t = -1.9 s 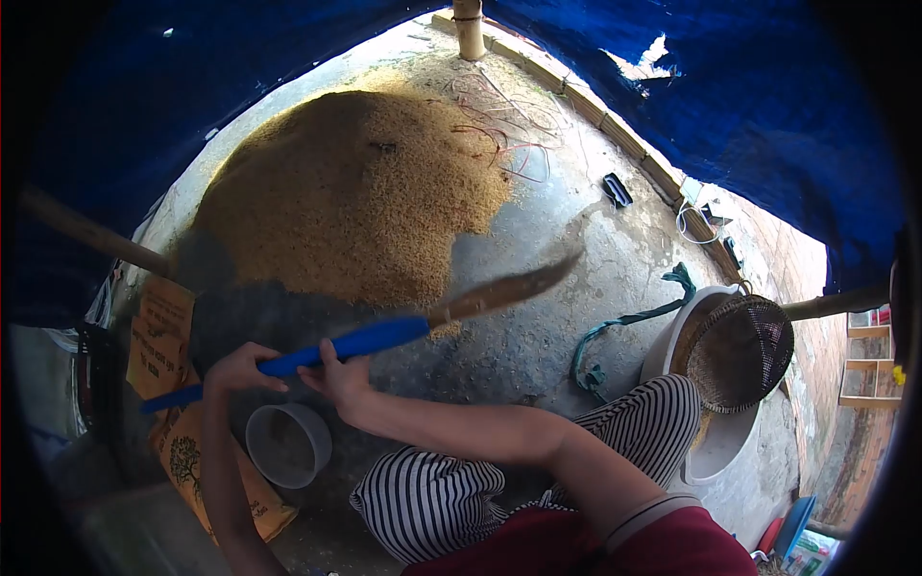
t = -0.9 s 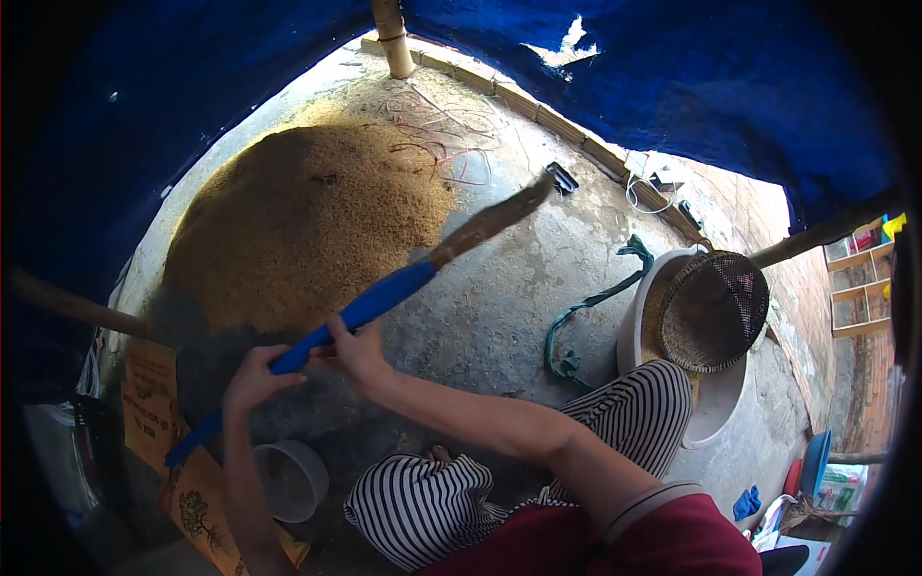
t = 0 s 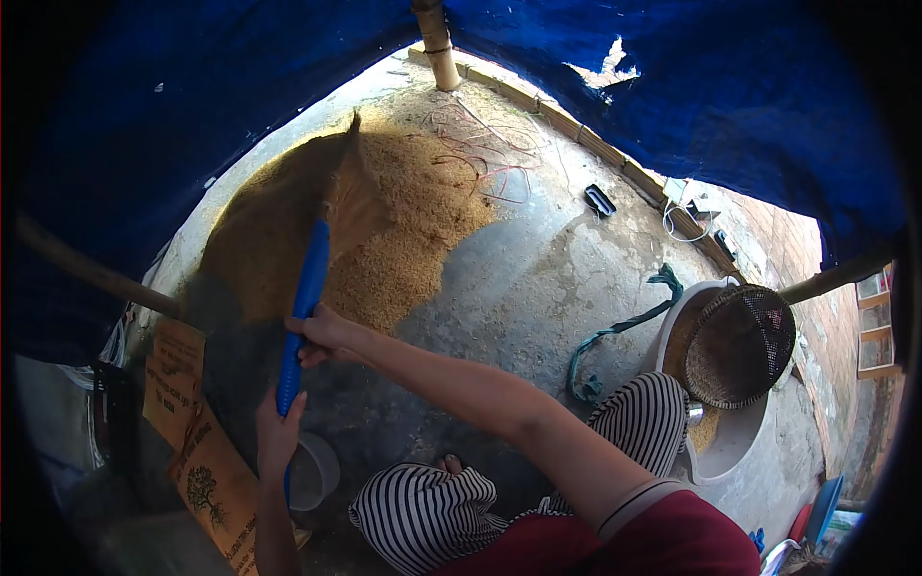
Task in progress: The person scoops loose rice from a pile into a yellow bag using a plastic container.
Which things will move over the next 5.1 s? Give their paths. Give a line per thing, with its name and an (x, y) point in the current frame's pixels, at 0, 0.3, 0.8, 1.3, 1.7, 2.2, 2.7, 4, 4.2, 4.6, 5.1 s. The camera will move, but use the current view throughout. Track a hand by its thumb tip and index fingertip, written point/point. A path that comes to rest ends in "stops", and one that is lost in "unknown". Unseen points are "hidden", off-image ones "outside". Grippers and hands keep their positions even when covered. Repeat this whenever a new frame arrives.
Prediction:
blue-handled straw broom: (310, 281) (337, 292) (315, 351) (248, 318) (294, 364) (258, 365) (247, 337) (515, 243) (530, 217) (543, 173) (566, 190)
left hand: (301, 394)/(294, 402) (304, 395)/(293, 393) (281, 425)/(269, 416) (235, 428)/(220, 417) (246, 461)/(234, 446) (230, 456)/(214, 439) (228, 440)/(209, 425) (444, 352)/(426, 341) (484, 322)/(463, 308) (519, 262)/(497, 255) (537, 268)/(533, 235)
right hand: (284, 319)/(296, 319) (303, 320)/(317, 320) (302, 352)/(303, 358) (222, 348)/(233, 352) (252, 388)/(265, 392) (239, 374)/(244, 384) (218, 361)/(229, 364) (492, 249)/(493, 261) (483, 251)/(485, 258) (509, 223)/(514, 238) (562, 219)/(579, 217)

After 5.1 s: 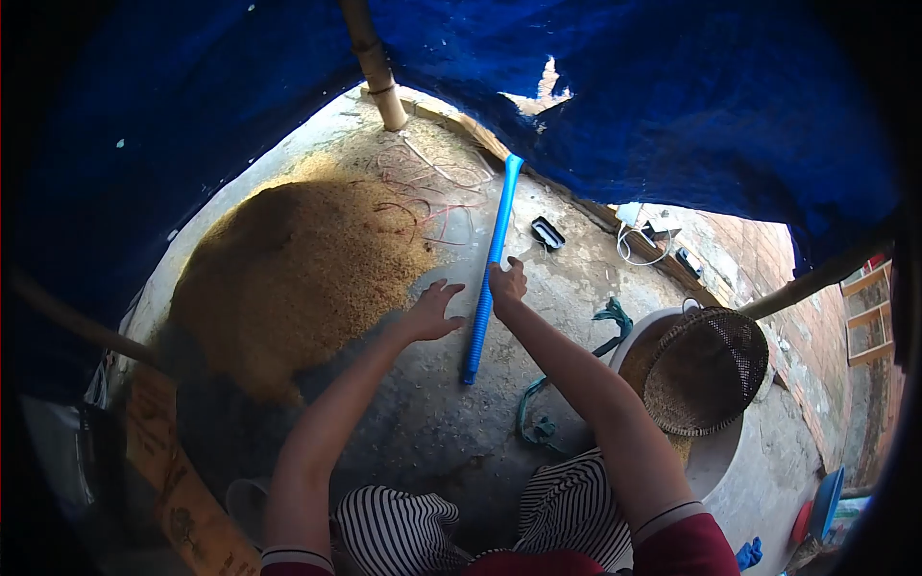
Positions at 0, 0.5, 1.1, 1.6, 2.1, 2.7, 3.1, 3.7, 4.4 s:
white plastic container: (248, 507) (248, 507) (248, 507) (261, 515) (209, 444) (205, 456) stops
left hand: (462, 321)/(458, 285) (332, 416)/(311, 401) (289, 378)/(264, 359) (245, 490)/(242, 476) (195, 468)/(197, 470) (196, 474)/(179, 469) (236, 481)/(219, 471) (149, 391)/(142, 380) (167, 350)/(167, 347)
right hand: (491, 265)/(512, 260) (397, 308)/(392, 291) (372, 342)/(364, 329) (334, 380)/(326, 371) (246, 406)/(249, 396) (196, 434)/(197, 419) (170, 450)/(175, 439) (146, 355)/(146, 357) (183, 309)/(185, 309)

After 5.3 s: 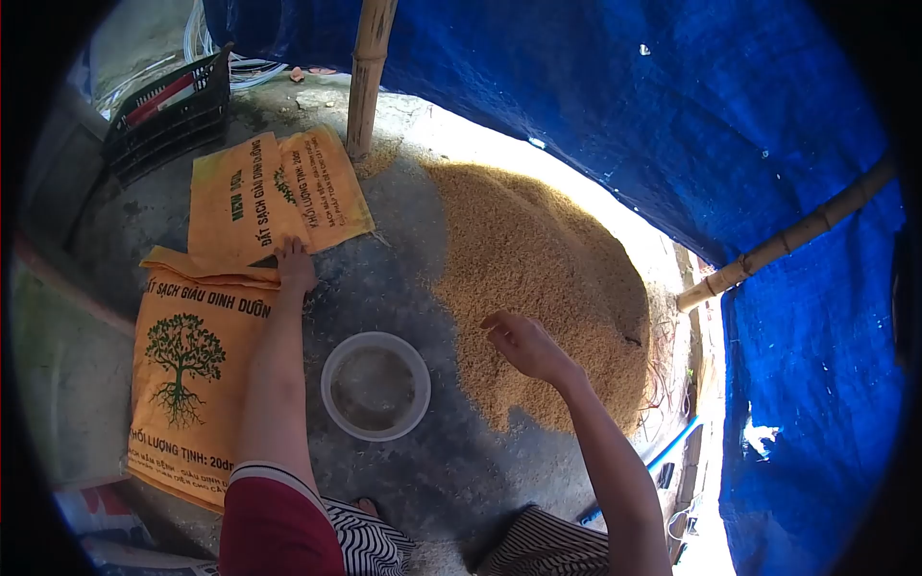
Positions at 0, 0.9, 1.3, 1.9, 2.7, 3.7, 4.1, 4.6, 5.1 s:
yellow bag with tree print: (278, 194) (517, 258) (619, 208) (589, 186) (511, 243) (578, 262) (560, 221) (444, 293) (490, 315)
left hand: (308, 274)/(299, 249) (627, 221)/(629, 158) (645, 322)/(611, 219) (510, 175)/(495, 172) (597, 140)/(574, 133) (563, 220)/(583, 208) (667, 187)/(705, 120) (516, 295)/(530, 261) (573, 305)/(587, 265)
right hand: (496, 331)/(491, 321) (569, 286)/(573, 260) (685, 293)/(675, 276) (684, 272)/(669, 265) (581, 287)/(564, 288) (660, 289)/(652, 297) (639, 272)/(629, 257) (597, 297)/(599, 299) (484, 341)/(483, 302)

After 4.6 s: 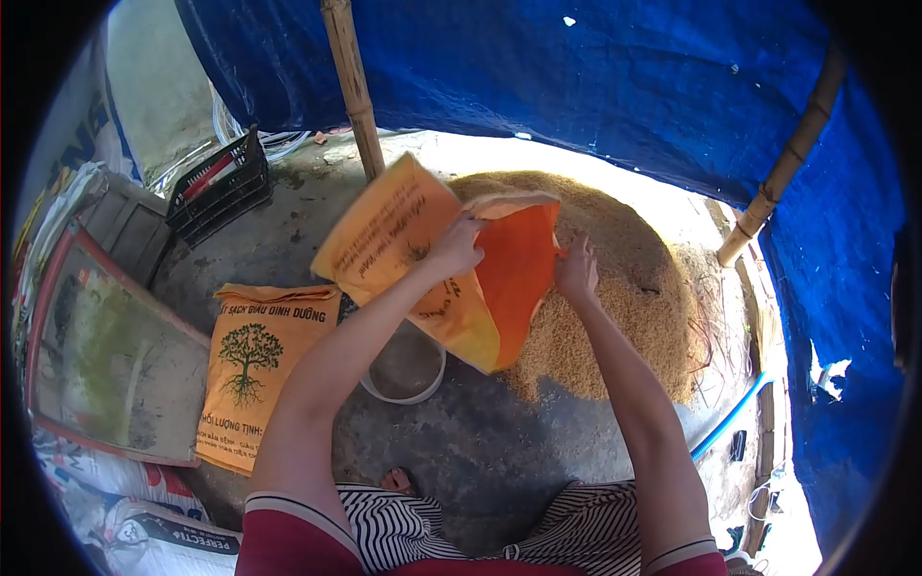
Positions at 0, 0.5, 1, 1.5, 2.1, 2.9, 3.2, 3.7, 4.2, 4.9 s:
white plastic container: (403, 366) (403, 366) (403, 366) (403, 366) (403, 366) (403, 366) (403, 366) (403, 366) (403, 366) (574, 342)
yellow bag with tree print: (436, 266) (471, 275) (467, 267) (383, 198) (401, 248) (421, 257) stops
left hand: (474, 246)/(484, 218) (501, 232)/(511, 200) (443, 203)/(455, 169) (320, 142)/(319, 113) (429, 248)/(451, 224) (595, 296)/(601, 277) (595, 312)/(604, 294) (591, 302)/(597, 288) (566, 310)/(574, 293) (557, 301)/(552, 297)
right hand: (570, 241)/(576, 244) (469, 296)/(463, 265) (456, 285)/(449, 266) (506, 270)/(492, 273) (473, 358)/(482, 349) (644, 291)/(645, 279) (660, 312)/(658, 295) (654, 292)/(659, 288) (744, 279)/(741, 277) (619, 336)/(607, 324)

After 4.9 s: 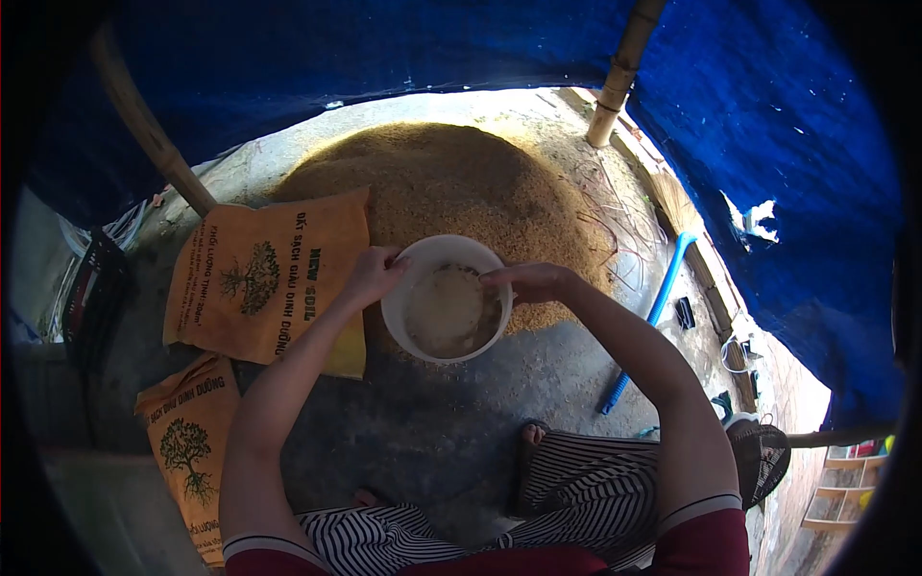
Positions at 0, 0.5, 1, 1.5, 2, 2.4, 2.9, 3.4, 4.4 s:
white plastic container: (447, 298) (611, 266) (551, 210) (518, 253) (525, 257) (513, 262) (510, 246) (442, 238) (391, 238)
left hand: (408, 265)/(403, 262) (420, 296)/(389, 253) (438, 299)/(396, 250) (516, 261)/(504, 230) (433, 244)/(400, 225) (497, 227)/(493, 236) (395, 239)/(378, 241) (359, 298)/(341, 285) (318, 280)/(317, 263)
right hand: (485, 278)/(476, 264) (592, 257)/(633, 227) (533, 234)/(552, 186) (511, 246)/(548, 229) (527, 241)/(562, 230) (507, 254)/(550, 232) (551, 244)/(536, 251) (491, 218)/(481, 228) (440, 194)/(442, 208)

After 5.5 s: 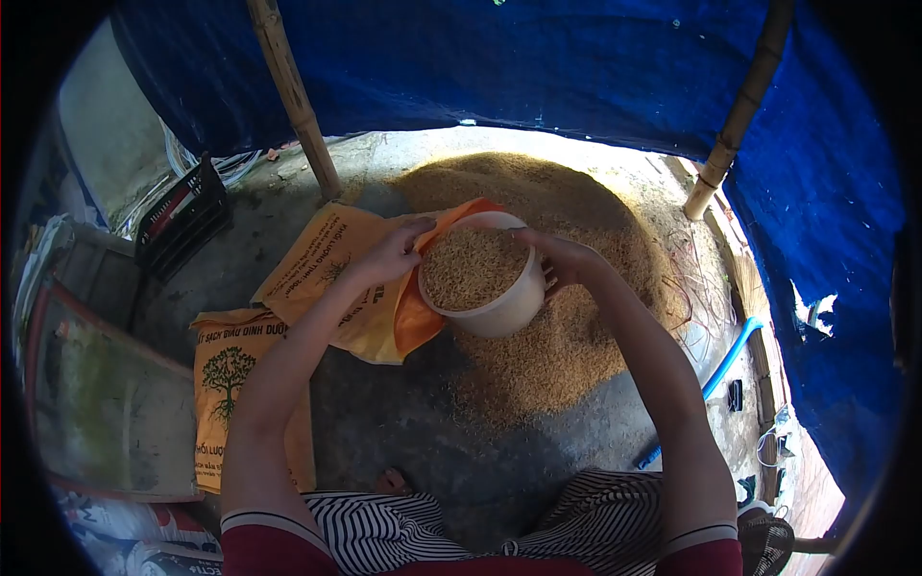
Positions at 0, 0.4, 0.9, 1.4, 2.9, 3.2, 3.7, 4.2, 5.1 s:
white plastic container: (483, 274) (494, 289) (467, 242) (383, 218) (619, 210) (666, 210) (634, 220) (600, 246) (615, 262)
yellow bag with tree print: (367, 281) (382, 287) (387, 279) (367, 273) (359, 267) (367, 296) stops
left hand: (416, 256)/(435, 222) (446, 286)/(468, 245) (446, 266)/(438, 211) (370, 258)/(335, 213) (367, 225)/(369, 181) (480, 251)/(484, 219) (546, 305)/(517, 249) (552, 315)/(530, 274) (535, 259)/(526, 244)
right hand: (514, 235)/(526, 244) (500, 250)/(512, 253) (445, 248)/(482, 206) (381, 238)/(383, 191) (637, 202)/(666, 203) (652, 220)/(689, 192) (621, 248)/(629, 206) (587, 275)/(609, 230) (648, 261)/(639, 273)

